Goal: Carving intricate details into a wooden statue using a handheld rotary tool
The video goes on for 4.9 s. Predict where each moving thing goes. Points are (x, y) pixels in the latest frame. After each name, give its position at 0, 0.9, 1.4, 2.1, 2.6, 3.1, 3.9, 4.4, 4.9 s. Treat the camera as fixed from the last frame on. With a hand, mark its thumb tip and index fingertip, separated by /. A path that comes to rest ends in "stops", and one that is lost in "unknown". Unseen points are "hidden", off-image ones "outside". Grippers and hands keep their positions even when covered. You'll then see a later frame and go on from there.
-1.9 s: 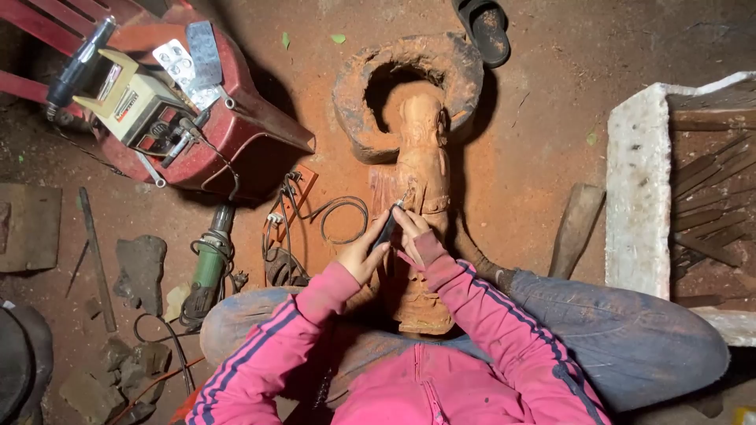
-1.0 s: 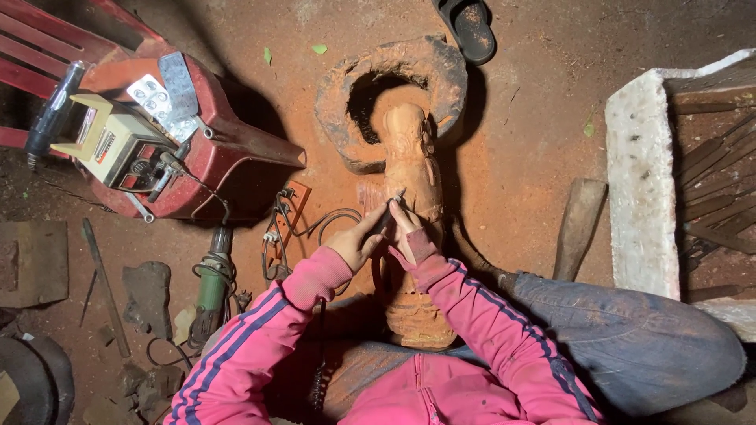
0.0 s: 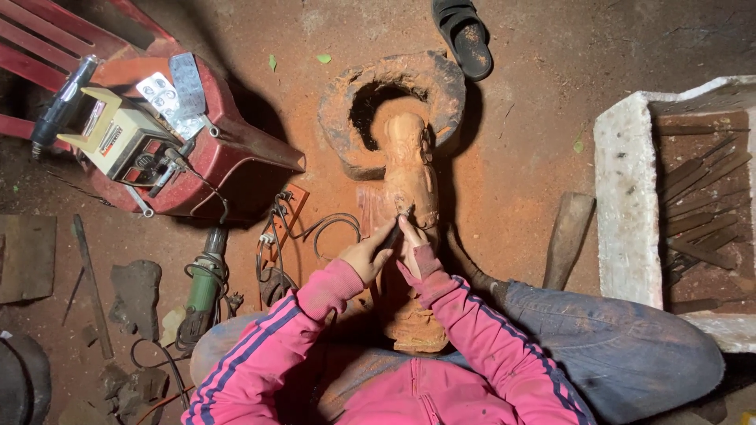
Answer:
black handheld rotary tool: (392, 236) (409, 247) (408, 251) (410, 254) (410, 255) (411, 257) stops
left hand: (389, 253)/(395, 221) (413, 257)/(400, 235) (412, 262)/(399, 239) (414, 261)/(399, 238) (416, 262)/(401, 238) (415, 263)/(402, 242) (420, 263)/(408, 243) stops
right hand: (393, 207)/(398, 217) (399, 222)/(412, 236) (392, 227)/(412, 239) (392, 228)/(412, 240) (394, 229)/(416, 241) (389, 232)/(412, 243) stops

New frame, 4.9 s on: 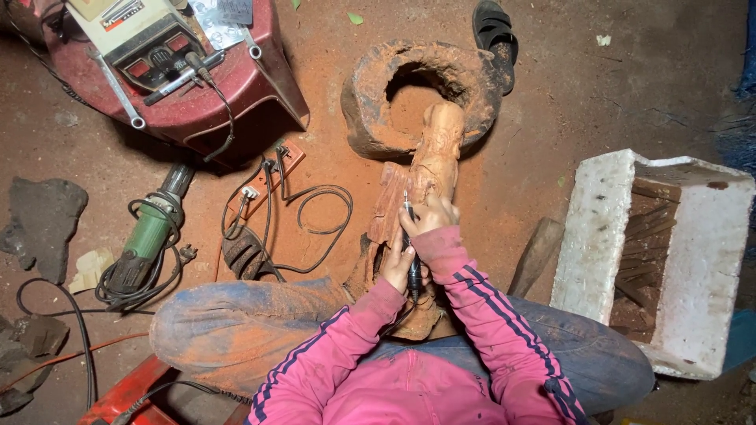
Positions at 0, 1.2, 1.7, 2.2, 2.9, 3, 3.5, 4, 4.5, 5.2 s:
black handheld rotary tool: (410, 244) (406, 245) (407, 249) (397, 250) (378, 206) (378, 206) (368, 208) (373, 240) (375, 235) (378, 218)
left hand: (409, 248)/(398, 228) (404, 247)/(393, 227) (405, 251)/(394, 232) (395, 262)/(393, 237) (367, 218)/(383, 197) (366, 217)/(383, 195) (358, 220)/(374, 196) (369, 258)/(368, 230) (377, 249)/(379, 220) (376, 233)/(388, 204)
right hand: (398, 210)/(415, 223) (393, 212)/(410, 222) (389, 214)/(410, 227) (399, 231)/(412, 254) (395, 190)/(385, 198) (394, 191)/(384, 199) (385, 190)/(372, 203) (374, 231)/(374, 240) (378, 224)/(374, 232) (390, 210)/(382, 214)

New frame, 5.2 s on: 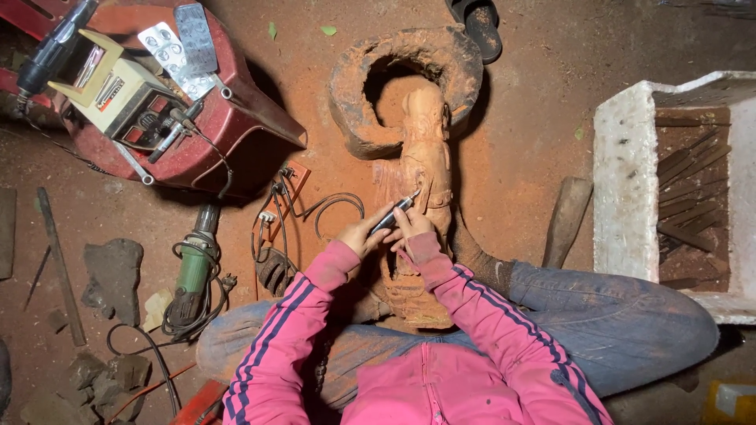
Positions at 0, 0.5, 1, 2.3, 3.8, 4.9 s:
black handheld rotary tool: (387, 221) (381, 225) (393, 230) (421, 216) (431, 218) (429, 242)
left hand: (387, 235)/(391, 205) (376, 238)/(384, 211) (392, 245)/(392, 214) (422, 233)/(409, 210) (435, 227)/(423, 205) (433, 257)/(421, 227)
right hand: (396, 210)/(392, 216) (389, 216)/(386, 220) (393, 217)/(394, 228) (415, 205)/(431, 215) (427, 197)/(438, 213) (428, 221)/(428, 228)

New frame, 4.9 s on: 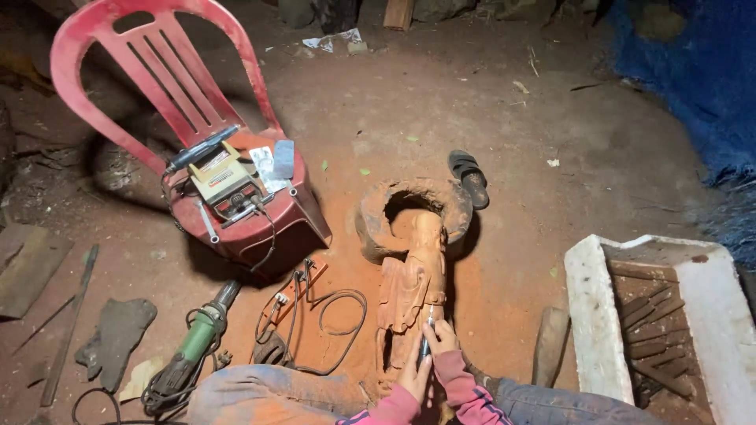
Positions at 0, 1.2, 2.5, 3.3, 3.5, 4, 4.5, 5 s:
black handheld rotary tool: (425, 347) (393, 321) (393, 327) (399, 324) (401, 321) (398, 316) (393, 328) (413, 351)
carved wooden statue: (413, 301) (436, 289) (431, 295) (435, 290) (431, 287) (438, 282) (429, 300) (429, 300)
left hand: (428, 361)/(420, 331) (398, 337)/(384, 315) (398, 344)/(383, 319) (405, 341)/(390, 312) (409, 337)/(391, 308) (404, 333)/(389, 304) (396, 347)/(384, 322) (408, 367)/(410, 337)
right hand: (425, 328)/(425, 336) (431, 294)/(467, 270) (434, 308)/(454, 274) (451, 310)/(465, 286) (442, 318)/(456, 289) (440, 317)/(462, 286) (479, 327)/(493, 300) (413, 361)/(411, 356)

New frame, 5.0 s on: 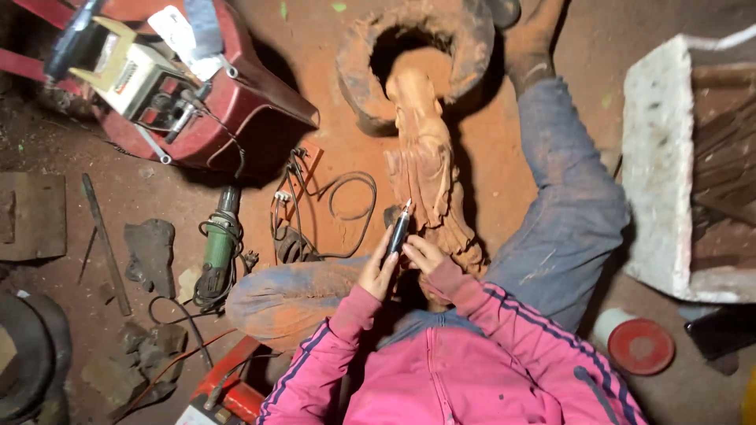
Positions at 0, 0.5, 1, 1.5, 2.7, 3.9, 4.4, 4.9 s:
black handheld rotary tool: (399, 235) (399, 239) (412, 240) (430, 225) (428, 233) (370, 205) (373, 211) (418, 239)
left hand: (394, 254)/(392, 224) (396, 260)/(391, 231) (414, 262)/(402, 235) (450, 242)/(411, 214) (437, 248)/(403, 228) (365, 220)/(370, 185) (371, 227)/(375, 191) (428, 254)/(408, 218)
right hand: (401, 245)/(400, 237) (395, 240)/(391, 253) (408, 224)/(413, 246) (410, 203)/(429, 210) (405, 209)/(427, 213) (372, 192)/(372, 208) (376, 200)/(371, 213) (409, 212)/(423, 230)

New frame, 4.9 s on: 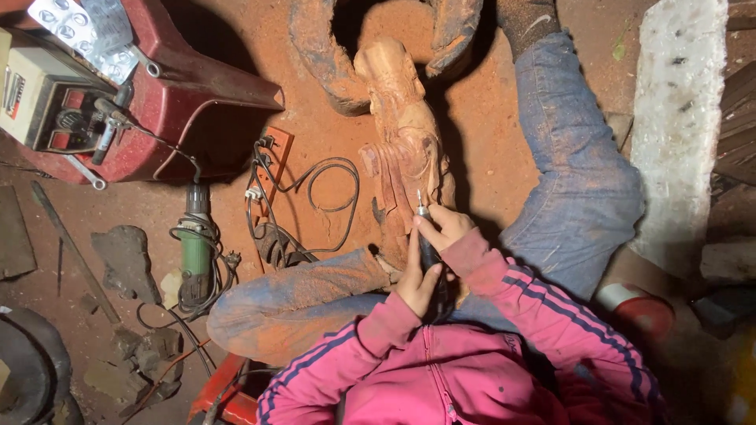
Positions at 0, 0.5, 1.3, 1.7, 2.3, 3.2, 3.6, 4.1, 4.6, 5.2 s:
black handheld rotary tool: (426, 246) (436, 231) (438, 232) (436, 235) (438, 240) (444, 250) (450, 236) (437, 203) (441, 221) (434, 238)
left hand: (437, 263)/(414, 220) (450, 241)/(415, 212) (453, 239)/(416, 214) (452, 243)/(415, 218) (455, 250)/(419, 225) (457, 260)/(425, 241) (476, 247)/(450, 226) (472, 226)/(457, 213) (481, 235)/(476, 225) (446, 244)/(438, 225)
right hand: (414, 216)/(432, 232) (411, 204)/(434, 211) (411, 204)/(432, 210) (409, 210)/(430, 214) (410, 214)/(431, 219) (416, 229)/(438, 230) (428, 218)/(445, 221) (419, 193)/(436, 193) (425, 216)/(441, 214) (401, 199)/(425, 217)

